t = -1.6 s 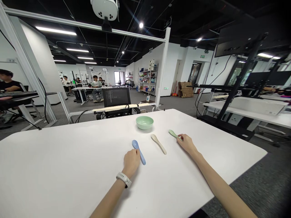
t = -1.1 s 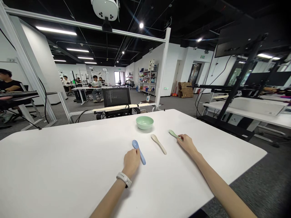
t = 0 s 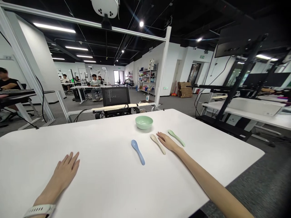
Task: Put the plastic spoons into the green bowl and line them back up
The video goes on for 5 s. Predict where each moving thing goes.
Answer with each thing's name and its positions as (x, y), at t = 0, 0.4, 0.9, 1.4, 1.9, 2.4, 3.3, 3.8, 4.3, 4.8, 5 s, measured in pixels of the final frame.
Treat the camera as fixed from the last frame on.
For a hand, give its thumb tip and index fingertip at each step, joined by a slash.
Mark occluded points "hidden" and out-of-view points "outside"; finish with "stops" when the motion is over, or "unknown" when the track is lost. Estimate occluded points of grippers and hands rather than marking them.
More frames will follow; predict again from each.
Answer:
beige plastic spoon: (158, 144) (158, 144) (157, 142) (151, 122) (145, 123) (147, 124) (148, 123) (149, 115) (177, 135) (159, 144) (159, 144)
green plastic spoon: (176, 137) (176, 137) (176, 137) (176, 137) (176, 137) (176, 137) hidden hidden (175, 137) (159, 147) (159, 147)
right hand: (158, 137)/(155, 135) (158, 137)/(155, 135) (157, 142)/(155, 139) (153, 122)/(150, 120) (147, 122)/(145, 120) (159, 134)/(156, 132) (150, 120)/(148, 120) (150, 116)/(148, 116) (177, 140)/(178, 139) (159, 147)/(163, 148) (159, 146)/(163, 148)

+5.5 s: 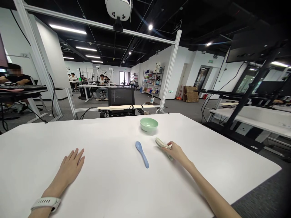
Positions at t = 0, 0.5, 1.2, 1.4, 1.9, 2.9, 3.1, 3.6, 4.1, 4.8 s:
beige plastic spoon: (164, 145) (180, 141) (179, 142) (179, 142) (176, 139) (178, 141) (178, 142) (163, 125) (151, 126) (153, 126)
right hand: (163, 146)/(167, 147) (179, 140)/(182, 144) (178, 142)/(179, 145) (177, 142)/(179, 144) (175, 138)/(174, 135) (168, 140)/(165, 136) (178, 140)/(178, 140) (164, 126)/(164, 128) (153, 123)/(153, 125) (164, 142)/(161, 140)

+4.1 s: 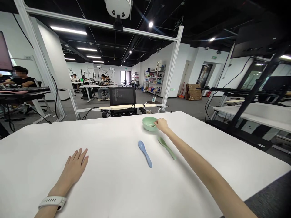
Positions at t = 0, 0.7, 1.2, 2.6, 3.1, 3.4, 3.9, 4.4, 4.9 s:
beige plastic spoon: (154, 125) (155, 125) (156, 125) (184, 141) stops
green plastic spoon: (167, 148) (167, 148) (167, 148) (167, 148) (167, 148) (157, 145) (138, 154) (142, 153) (143, 153)
blue plastic spoon: (145, 154) (145, 154) (145, 154) (145, 154) (145, 154) (145, 154) (144, 152) (161, 145) (162, 145)
left hand: (85, 157)/(86, 150) (85, 157)/(85, 150) (85, 157)/(85, 150) (85, 157)/(85, 150) (86, 156)/(87, 148) (124, 150)/(123, 154) (142, 146)/(138, 159) (141, 149)/(142, 158) (140, 149)/(142, 156)
right hand: (155, 122)/(155, 124) (167, 141)/(164, 139) (163, 125)/(161, 124) (185, 141)/(185, 143) (171, 141)/(172, 139) (155, 142)/(156, 139) (143, 148)/(145, 143) (163, 147)/(161, 138) (164, 149)/(161, 138)

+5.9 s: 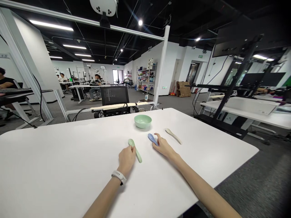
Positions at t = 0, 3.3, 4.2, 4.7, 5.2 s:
right hand: (154, 143)/(153, 135) (174, 134)/(173, 136) (169, 131)/(167, 129) (159, 137)/(155, 135) (162, 135)/(158, 132)

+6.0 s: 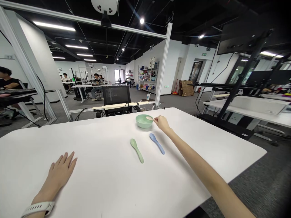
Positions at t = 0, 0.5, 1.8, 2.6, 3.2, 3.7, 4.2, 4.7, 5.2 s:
beige plastic spoon: (153, 120) (148, 122) (147, 123) (147, 123) (147, 123) (147, 123) (147, 123) (147, 123) (144, 123)
left hand: (74, 159)/(71, 153) (74, 159)/(72, 153) (100, 143)/(100, 137) (91, 139)/(96, 139) (99, 137)/(106, 137) (104, 134)/(108, 137) (103, 137)/(104, 144) (99, 138)/(105, 139) (89, 140)/(98, 146)
right hand: (154, 119)/(154, 122) (150, 117)/(150, 117) (160, 136)/(158, 135) (160, 137)/(158, 135) (160, 136)/(158, 135) (160, 137)/(158, 135) (160, 137)/(158, 136) (157, 118)/(155, 117) (145, 122)/(145, 121)

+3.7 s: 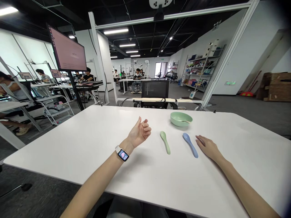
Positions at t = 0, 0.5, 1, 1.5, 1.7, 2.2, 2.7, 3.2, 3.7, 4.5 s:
beige plastic spoon: (183, 122) (183, 122) (183, 122) (180, 120) (182, 110) (153, 132) (155, 143) (164, 141) stops
green plastic spoon: (165, 142) (165, 142) (165, 142) (165, 142) (165, 142) (166, 141) (167, 139) (215, 141) (218, 144) (220, 145)
left hand: (142, 117)/(145, 119) (140, 119)/(141, 123) (137, 120)/(141, 121) (129, 120)/(136, 125) (135, 117)/(143, 124) (157, 131)/(156, 139) (155, 138)/(153, 143) (165, 137)/(164, 141) (166, 138)/(166, 144) (166, 139)/(166, 144)
right hand: (197, 139)/(194, 138) (197, 140)/(194, 138) (199, 118)/(195, 116) (181, 119)/(181, 118) (182, 113)/(180, 111) (154, 133)/(156, 132) (168, 140)/(166, 135) (213, 142)/(214, 137) (219, 146)/(220, 142) (218, 144)/(220, 145)

